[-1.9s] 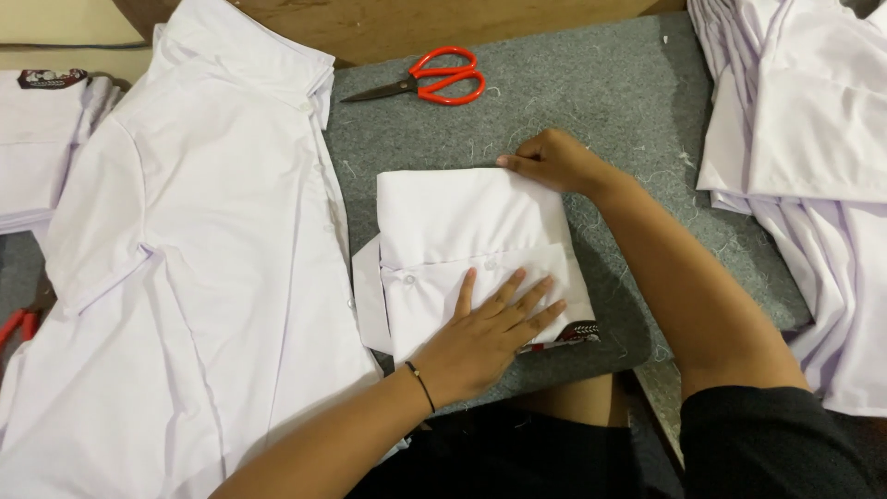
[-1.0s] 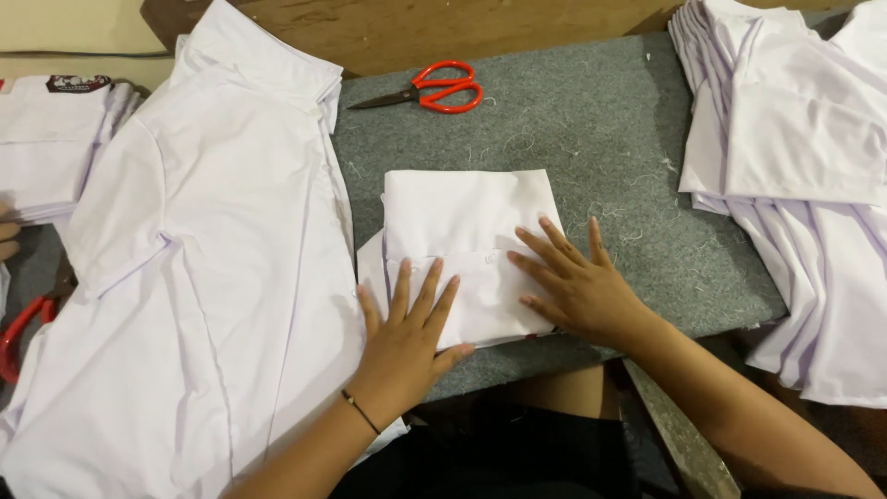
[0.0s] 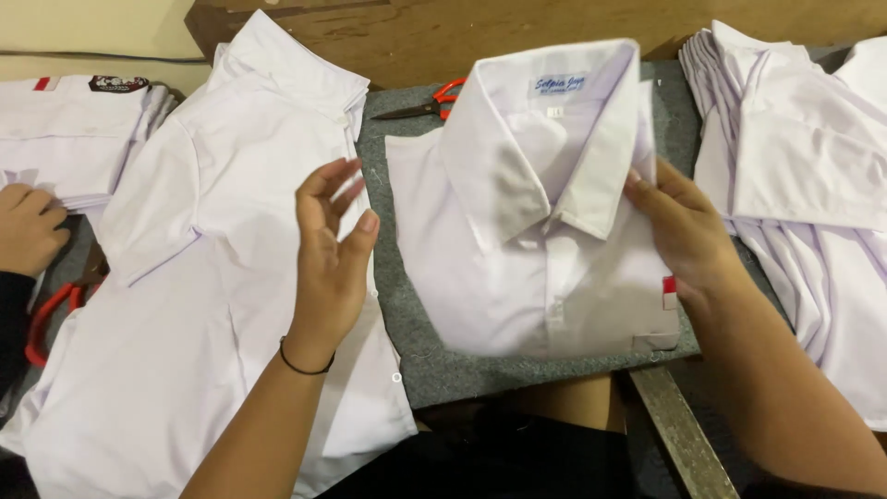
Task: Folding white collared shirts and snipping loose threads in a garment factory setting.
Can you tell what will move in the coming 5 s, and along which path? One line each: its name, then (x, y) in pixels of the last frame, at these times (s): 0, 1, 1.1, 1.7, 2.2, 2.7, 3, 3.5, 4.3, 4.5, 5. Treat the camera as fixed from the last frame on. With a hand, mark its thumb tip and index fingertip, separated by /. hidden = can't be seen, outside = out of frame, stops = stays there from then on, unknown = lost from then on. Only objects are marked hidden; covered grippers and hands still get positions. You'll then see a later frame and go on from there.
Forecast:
folded white collared shirt: (534, 229) (516, 292) (517, 288) (512, 288) (518, 286) (563, 258) (632, 132) (601, 94) (543, 94) stops
left hand: (370, 209)/(340, 161) (414, 234)/(412, 232) (413, 232)/(411, 232) (407, 248)/(404, 235) (413, 277)/(392, 271) (438, 264)/(416, 256) (514, 121)/(491, 107) (517, 97)/(515, 86) (493, 229)/(490, 219) (414, 236)/(418, 220) (378, 229)/(384, 202)
right hand: (627, 170)/(609, 166) (535, 208)/(524, 211) (541, 200)/(533, 214) (531, 207)/(525, 205) (553, 233)/(555, 228) (586, 244)/(580, 248) (664, 128)/(662, 134) (629, 91)/(634, 92) (530, 160)/(534, 149) (441, 220)/(440, 198) (416, 224)/(411, 202)

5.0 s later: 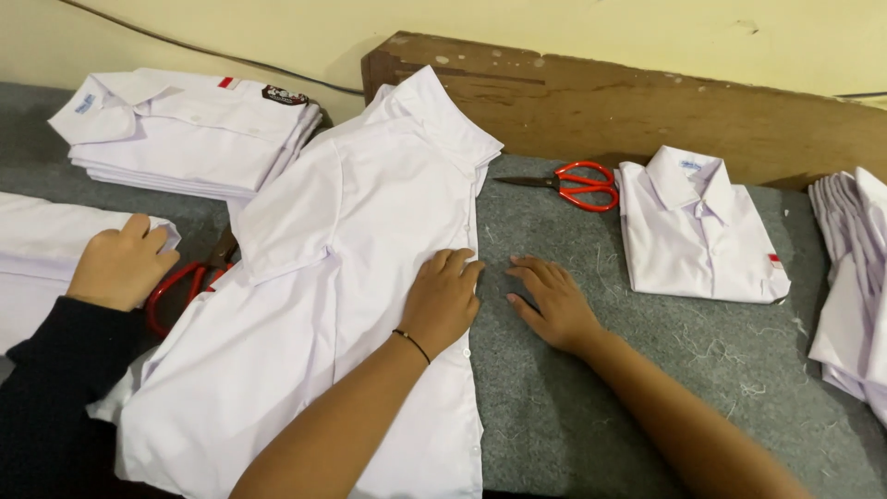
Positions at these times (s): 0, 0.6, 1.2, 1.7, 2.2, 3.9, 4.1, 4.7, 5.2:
loose white short-sleeved shirt: (346, 291) (346, 291) (346, 291) (340, 284) (355, 292) outside outside (622, 378) (633, 390)
left hand: (470, 293)/(481, 268) (456, 287)/(466, 268) (444, 283)/(455, 253) (447, 285)/(458, 247) (411, 181)/(381, 138) outside (699, 408)/(677, 358) outside (513, 277)/(482, 236)
right hand: (509, 296)/(507, 272) (532, 247)/(533, 246) (469, 228)/(470, 226) (449, 174)/(450, 174) (395, 211)/(392, 193) unknown

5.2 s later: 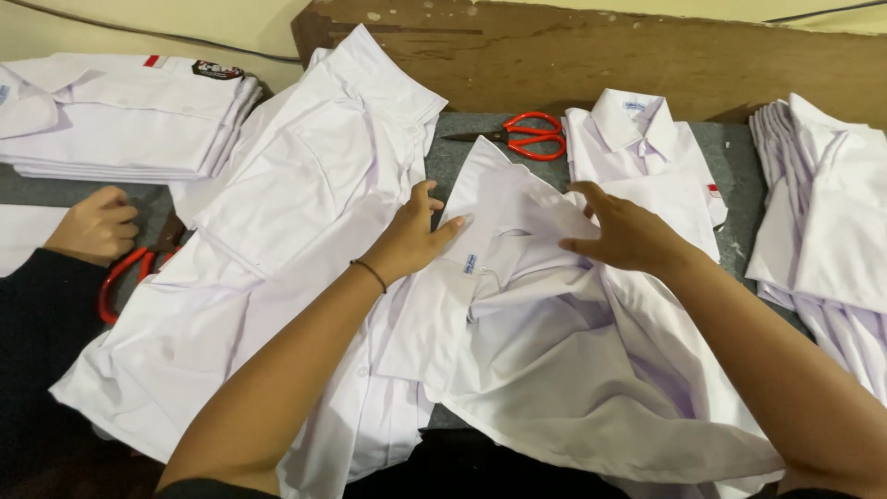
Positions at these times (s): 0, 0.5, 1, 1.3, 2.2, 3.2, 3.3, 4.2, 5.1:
loose white short-sleeved shirt: (575, 326) (575, 334) (560, 339) (539, 333) (513, 353) (532, 318) (525, 310) (521, 295) (513, 291)
left hand: (460, 225)/(432, 189) (416, 193)/(404, 199) (375, 264)/(338, 267) (344, 246)/(334, 234) (283, 337)/(281, 288) (500, 282)/(504, 237) (498, 281)/(504, 234) (492, 264)/(491, 236) (400, 226)/(399, 198)
right hand: (567, 245)/(571, 192) (679, 313)/(670, 270) (793, 159)/(779, 154) (676, 203)/(694, 183) (792, 280)/(802, 293) (517, 277)/(507, 257) (517, 265)/(505, 253) (515, 255)/(521, 261) (455, 215)/(449, 195)

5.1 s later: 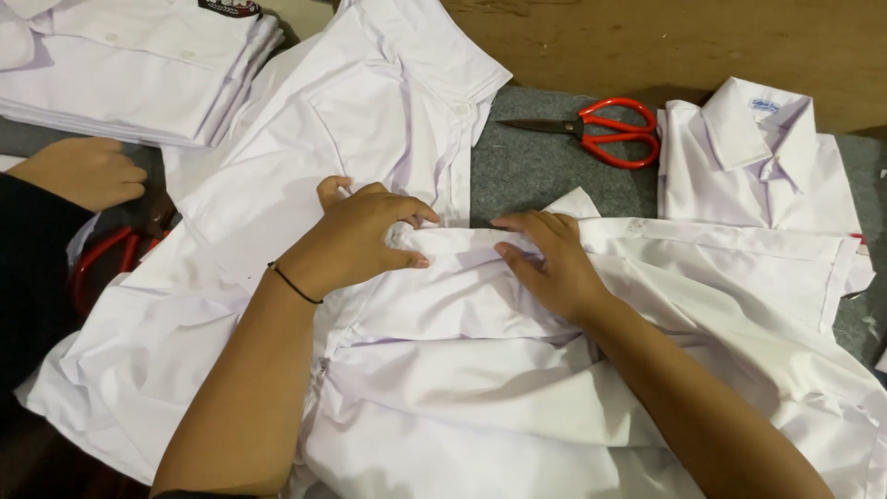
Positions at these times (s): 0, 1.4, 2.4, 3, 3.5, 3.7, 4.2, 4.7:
loose white short-sleeved shirt: (561, 374) (545, 373) (545, 369) (558, 376) (569, 377) (567, 374) (550, 374) (529, 371)
left hand: (425, 263)/(428, 222) (397, 254)/(390, 241) (378, 248)/(376, 279) (439, 298)/(423, 310) (480, 307)/(477, 286) (481, 299)/(473, 292) (457, 272)/(460, 281) (456, 249)/(456, 261)
right hand: (500, 250)/(495, 222) (515, 255)/(524, 251) (536, 303)/(553, 302) (620, 276)/(613, 260) (623, 284)/(616, 268) (622, 284)/(619, 267) (625, 204)/(620, 204) (604, 162)/(610, 142)

